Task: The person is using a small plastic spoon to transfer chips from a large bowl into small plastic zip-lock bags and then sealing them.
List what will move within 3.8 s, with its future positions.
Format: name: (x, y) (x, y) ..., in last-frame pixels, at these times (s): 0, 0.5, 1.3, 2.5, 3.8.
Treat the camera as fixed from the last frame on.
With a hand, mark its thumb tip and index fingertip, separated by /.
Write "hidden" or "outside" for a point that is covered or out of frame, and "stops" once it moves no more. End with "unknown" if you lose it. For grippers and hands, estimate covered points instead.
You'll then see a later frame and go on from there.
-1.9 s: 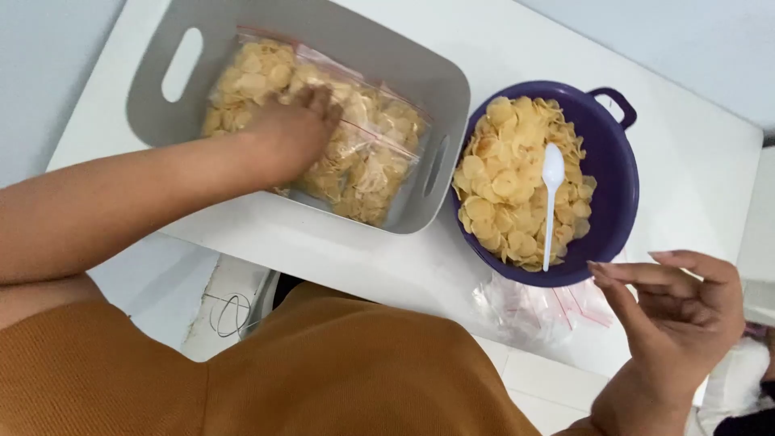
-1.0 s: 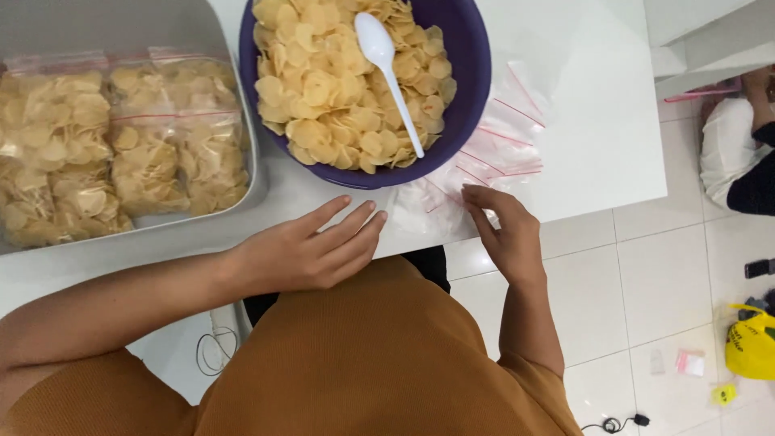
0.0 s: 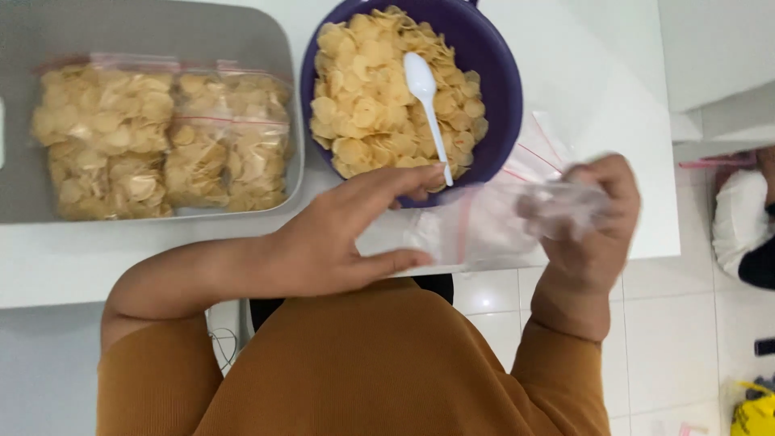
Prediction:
clear zip-lock bag with red seal: (515, 218) (455, 154) (460, 170) (423, 172) (406, 153)
left hand: (425, 261)/(440, 172) (434, 186)/(400, 183) (445, 210)/(457, 217) (442, 222)/(414, 236) (469, 206)/(495, 175)
right hand: (564, 221)/(575, 183) (491, 204)/(529, 172) (463, 202)/(460, 181) (467, 217)/(452, 208) (488, 191)/(499, 169)

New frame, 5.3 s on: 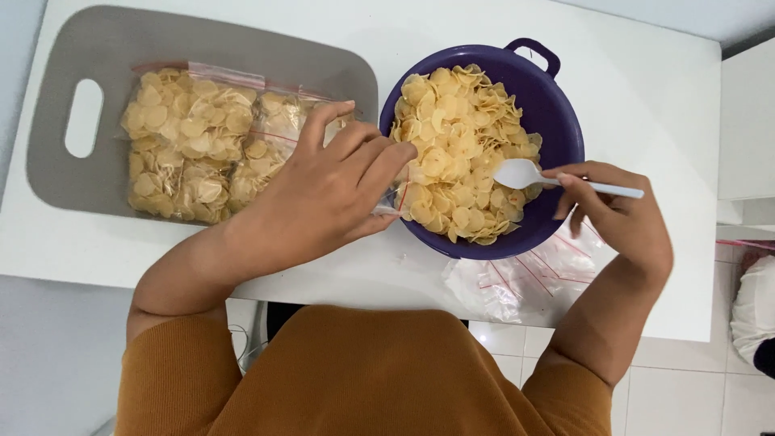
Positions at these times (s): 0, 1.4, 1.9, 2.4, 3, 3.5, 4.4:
white plastic spoon: (557, 182) (536, 176) (530, 200) (543, 197) (559, 167) (555, 182) (546, 169)
clear zip-lock bag with red seal: (381, 191) (407, 190) (408, 194) (403, 184) (412, 186) stops
left hand: (393, 213)/(402, 155) (426, 213)/(433, 138) (438, 217)/(438, 128) (436, 210)/(427, 116) (436, 211)/(440, 132) (433, 212)/(444, 137) (429, 212)/(446, 137)
right hand: (566, 177)/(545, 176) (562, 175)/(536, 166) (561, 194)/(531, 190) (561, 210)/(550, 195) (581, 177)/(560, 165) (571, 185)/(556, 183) (576, 172)/(557, 169)

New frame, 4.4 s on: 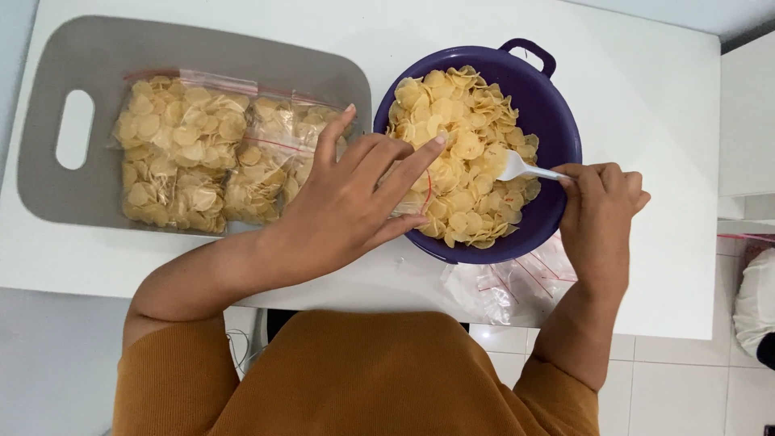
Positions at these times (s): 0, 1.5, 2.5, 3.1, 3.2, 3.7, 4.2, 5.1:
white plastic spoon: (542, 172) (504, 186) (559, 190) (516, 242) (522, 244) (525, 231) (568, 180) (540, 177)
clear zip-lock bag with red seal: (408, 195) (406, 198) (372, 151) (402, 180) (404, 185) (405, 189) (410, 196) (410, 195)
left hand: (423, 218)/(438, 144) (428, 225)/(431, 138) (399, 166)/(375, 83) (427, 206)/(420, 125) (428, 207)/(426, 133) (428, 208)/(428, 134) (426, 217)/(437, 149) (424, 216)/(436, 147)
right hand: (573, 174)/(554, 170) (548, 179)/(527, 175) (616, 188)/(603, 186) (579, 232)/(555, 239) (581, 239)/(565, 243) (587, 230)/(565, 232) (590, 171)/(590, 175) (573, 170)/(549, 172)

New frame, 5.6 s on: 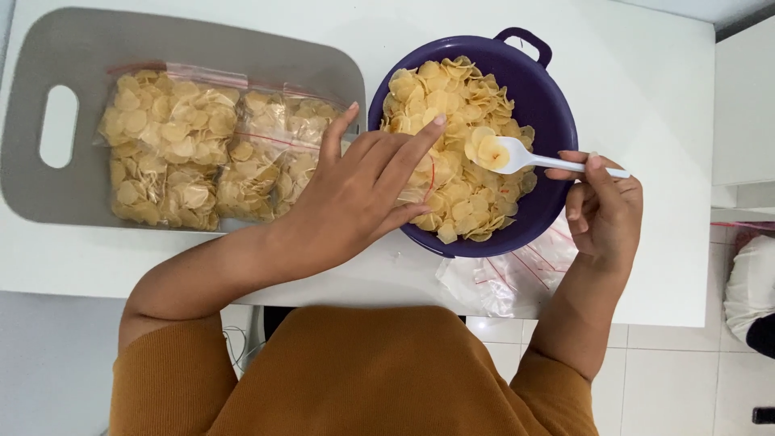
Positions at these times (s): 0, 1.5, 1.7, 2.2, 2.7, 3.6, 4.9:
white plastic spoon: (545, 161) (613, 153) (592, 162) (583, 168) (573, 170) (541, 175) (581, 149)
right hand: (595, 158)/(564, 157) (680, 153)/(636, 154) (629, 172)/(594, 162) (621, 161)/(586, 169) (610, 153)/(569, 166) (590, 165)/(554, 172) (605, 157)/(585, 151)

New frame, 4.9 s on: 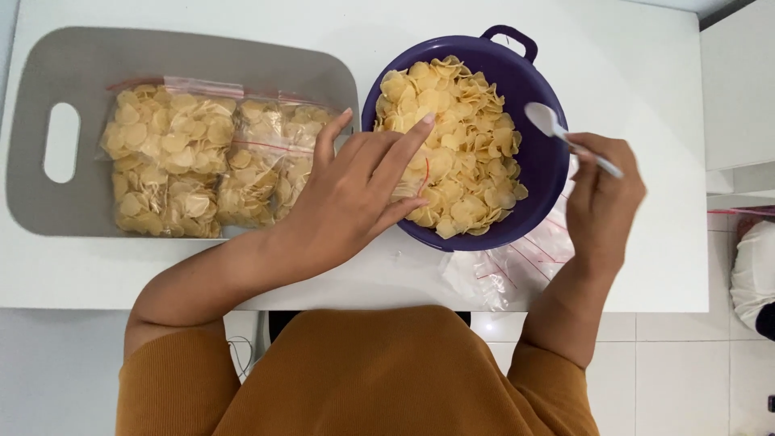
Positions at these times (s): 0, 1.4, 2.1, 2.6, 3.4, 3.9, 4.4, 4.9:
white plastic spoon: (568, 138) (538, 141) (556, 136) (505, 171) (572, 200) (531, 185) (529, 172) (530, 170)
right hand: (591, 144)/(573, 140) (566, 138)/(543, 137) (604, 140)/(575, 138) (552, 156)/(517, 162) (600, 189)/(575, 201) (545, 190)/(540, 192) (533, 185)/(533, 176) (536, 183)/(534, 175)

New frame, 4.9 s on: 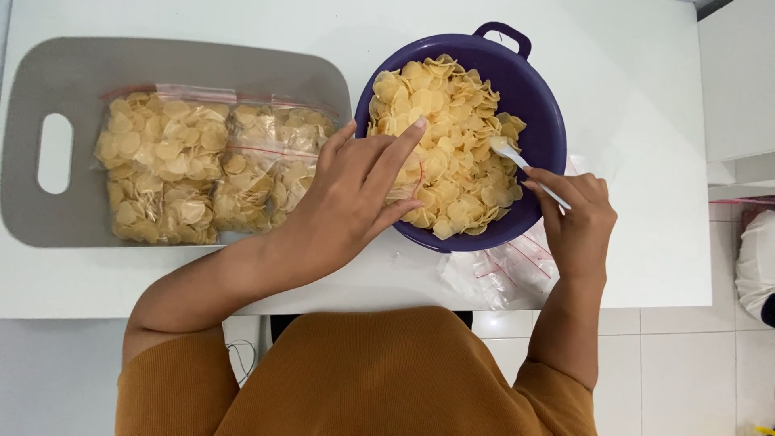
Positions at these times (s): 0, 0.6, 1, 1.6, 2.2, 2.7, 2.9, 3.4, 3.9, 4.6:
white plastic spoon: (526, 168) (541, 155) (542, 158) (529, 150) (541, 158) (490, 176) (486, 180) (502, 185) (490, 172) (547, 133)
left hand: (419, 202)/(419, 132) (419, 202)/(419, 131) (418, 202)/(419, 132) (421, 203)/(421, 130) (418, 201)/(418, 131) (419, 196)/(410, 120) (417, 193)/(403, 116) (416, 200)/(415, 126) stops
right hand: (532, 182)/(529, 173) (548, 162)/(545, 155) (556, 167)/(550, 159) (543, 162)/(536, 150) (569, 173)/(564, 160) (511, 194)/(507, 180) (502, 200)/(502, 191) (521, 193)/(514, 185) (510, 174)/(499, 178) (565, 151)/(542, 143)

